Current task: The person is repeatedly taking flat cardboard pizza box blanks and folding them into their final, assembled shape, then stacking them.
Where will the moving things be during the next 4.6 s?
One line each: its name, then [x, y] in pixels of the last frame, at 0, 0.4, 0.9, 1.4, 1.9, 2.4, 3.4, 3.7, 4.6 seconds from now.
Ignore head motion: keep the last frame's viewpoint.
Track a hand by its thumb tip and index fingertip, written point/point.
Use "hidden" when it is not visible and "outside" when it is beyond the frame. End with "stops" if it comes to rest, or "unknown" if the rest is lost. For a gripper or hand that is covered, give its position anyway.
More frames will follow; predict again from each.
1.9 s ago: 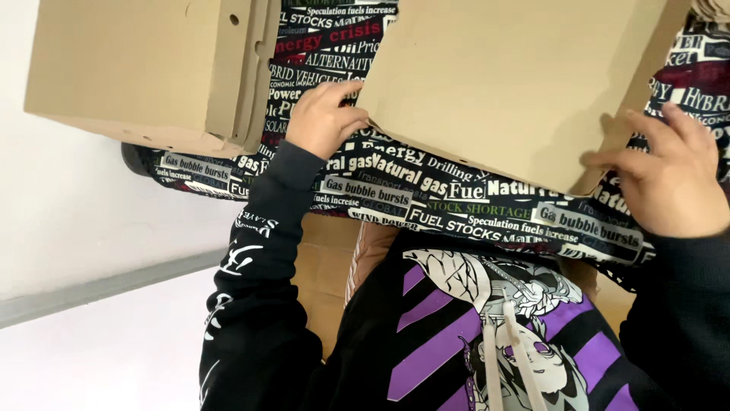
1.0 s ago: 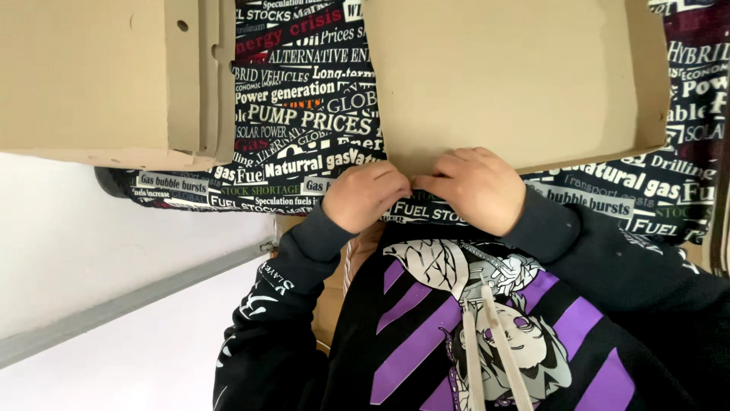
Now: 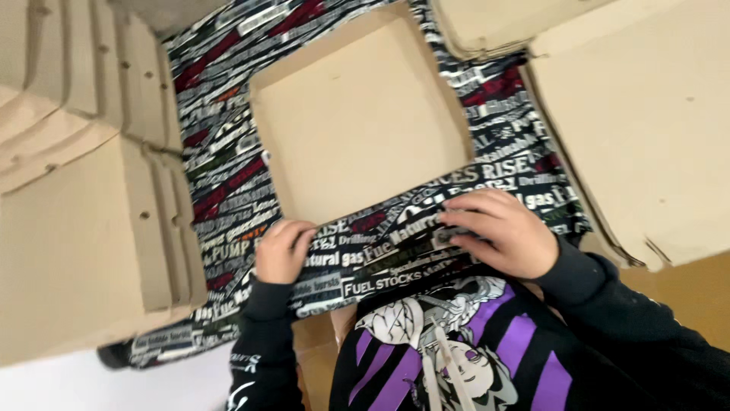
cardboard pizza box lid: [359, 123] [316, 53] [292, 36] [303, 46] stops
cardboard pizza box base: [644, 120] [644, 120] [644, 120] [680, 132] [668, 129] [568, 154] [516, 151] [520, 154] [504, 137]
left hand: [313, 231]/[314, 229] [269, 152]/[265, 154] [240, 123]/[238, 121] [469, 125]/[475, 116] [609, 193]/[610, 190] [481, 238]/[485, 231] [435, 250]/[429, 250] [445, 252]/[437, 255] [418, 231]/[422, 227]
right hand: [452, 240]/[441, 216] [604, 225]/[632, 185] [607, 241]/[638, 194] [591, 233]/[606, 204] [653, 249]/[690, 195] [531, 247]/[529, 242] [453, 254]/[457, 247] [453, 248]/[452, 241] [531, 248]/[529, 217]

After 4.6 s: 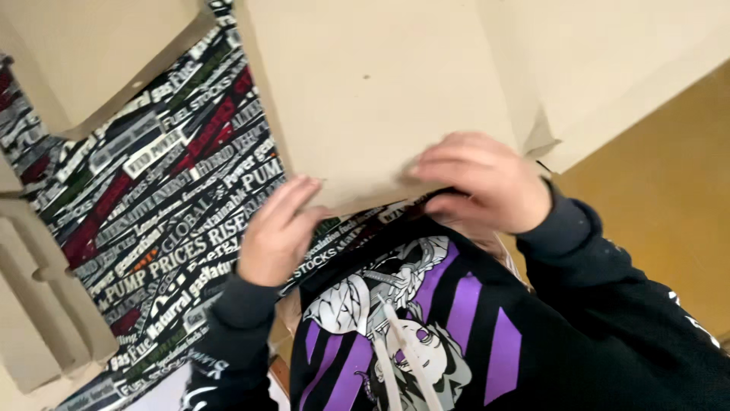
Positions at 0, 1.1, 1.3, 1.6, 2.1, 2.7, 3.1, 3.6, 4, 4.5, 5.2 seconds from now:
cardboard pizza box base: [382, 86] [423, 106] [417, 112] [419, 107] [423, 105] [385, 80] [391, 74] [385, 104] [385, 103] [382, 104] [388, 109]
left hand: [319, 212]/[323, 206] [368, 218]/[362, 217] [363, 218]/[357, 219] [362, 216]/[355, 216] [365, 214]/[359, 208] [248, 109]/[242, 84] [375, 174]/[382, 186] [424, 227]/[421, 230] [428, 231]/[428, 226] [427, 226]/[425, 230] [397, 230]/[391, 203]
right hand: [424, 204]/[415, 172] [393, 206]/[398, 199] [387, 208]/[392, 201] [384, 206]/[385, 198] [378, 207]/[378, 200] [546, 129]/[521, 110] [572, 15]/outside outside outside outside/[512, 0] outside

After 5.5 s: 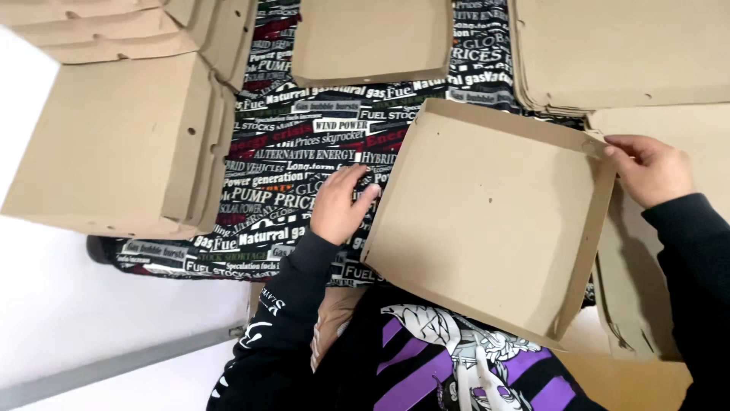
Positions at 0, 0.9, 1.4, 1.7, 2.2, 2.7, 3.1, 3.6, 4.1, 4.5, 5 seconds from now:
cardboard pizza box lid: [371, 34] [371, 34] [376, 27] [388, 54] [391, 45] outside outside outside [391, 85] [377, 173] [372, 187]
cardboard pizza box base: [490, 215] [324, 178] [237, 196] [244, 178] [242, 208] [329, 170] [378, 154] [375, 161] [375, 161] hidden hidden
left hand: [377, 190]/[370, 171] [241, 254]/[235, 224] [170, 262]/[172, 243] [167, 257]/[175, 225] [160, 285]/[168, 271] [235, 225]/[242, 208] [296, 152]/[283, 137] [310, 8]/outside [295, 67]/[296, 71] [294, 143]/[290, 108] [275, 188]/[277, 146]
right hand: [611, 150]/[610, 140] [434, 91]/[440, 61] [417, 95]/[418, 90] [435, 106]/[454, 85] [470, 69]/[470, 63] outside outside outside [487, 82]/[485, 63] [478, 165]/[465, 115] [492, 232]/[469, 203]

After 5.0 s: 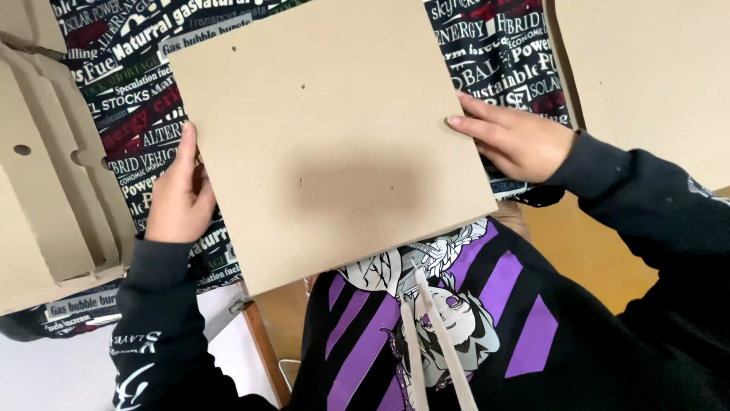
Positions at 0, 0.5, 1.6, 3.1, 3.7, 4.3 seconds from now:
cardboard pizza box lid: [333, 137] [338, 133] [350, 137] [307, 97] [338, 10] [343, 100]
left hand: [211, 178]/[185, 124] [286, 308]/[210, 230] [276, 265]/[250, 245] [237, 226]/[219, 199] [284, 198]/[280, 153] [192, 213]/[229, 166]
right hand: [483, 143]/[452, 119] [470, 224]/[474, 159] [474, 183]/[481, 138] [439, 169]/[449, 101] [421, 150]/[449, 176] [465, 112]/[440, 101]

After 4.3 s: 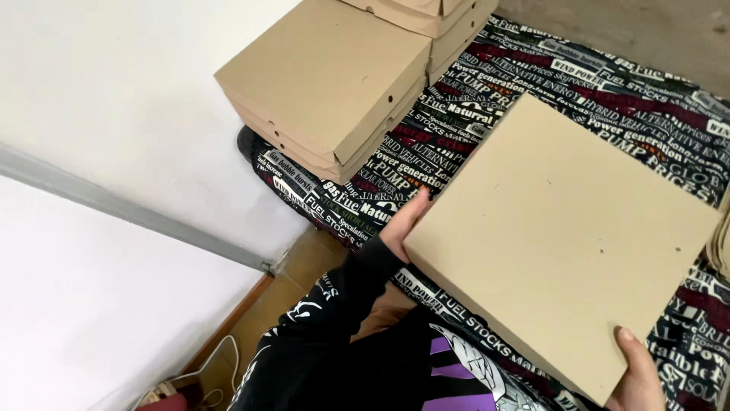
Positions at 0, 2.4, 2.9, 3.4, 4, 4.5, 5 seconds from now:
cardboard pizza box lid: [559, 240] hidden hidden [617, 259] [613, 255] [604, 254] [610, 256]
closed cardboard pizza box: [325, 74] [324, 73] [321, 66] [292, 94] [284, 119] [259, 112] [332, 89]
left hand: [420, 196]/[458, 199] [284, 79]/[269, 99] [246, 81]/[247, 101] [235, 117]/[231, 111] [264, 190]/[258, 184] [306, 156]/[304, 173] [355, 194]/[323, 178]

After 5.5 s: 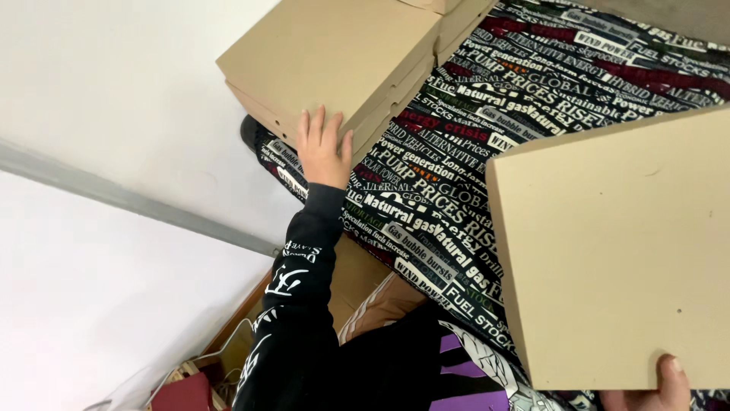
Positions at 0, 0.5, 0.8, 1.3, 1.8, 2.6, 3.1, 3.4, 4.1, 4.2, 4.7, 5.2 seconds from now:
cardboard pizza box lid: [633, 251] [602, 188] [533, 176] [430, 162] [298, 44] [308, 56] stops
flat cardboard pizza box blank: hidden outside outside outside outside outside outside outside outside outside [659, 246] [568, 268]
left hand: [348, 131]/[340, 117] [505, 270]/[489, 214] [339, 210]/[377, 184] [290, 206]/[301, 180] [242, 90]/[222, 90] [349, 138]/[324, 114] [422, 247]/[423, 243] [411, 246]/[413, 240] [422, 251]/[423, 246] [424, 252]/[425, 246] [438, 272]/[437, 248] [431, 292]/[434, 284]
right hand: [668, 359]/[668, 328] [620, 284]/[612, 259] [571, 270]/[577, 251] [629, 244]/[581, 206] [584, 323]/[574, 303] [579, 380]/[573, 348] outside outside outside outside [481, 270]/[484, 265] [451, 333]/[463, 296]

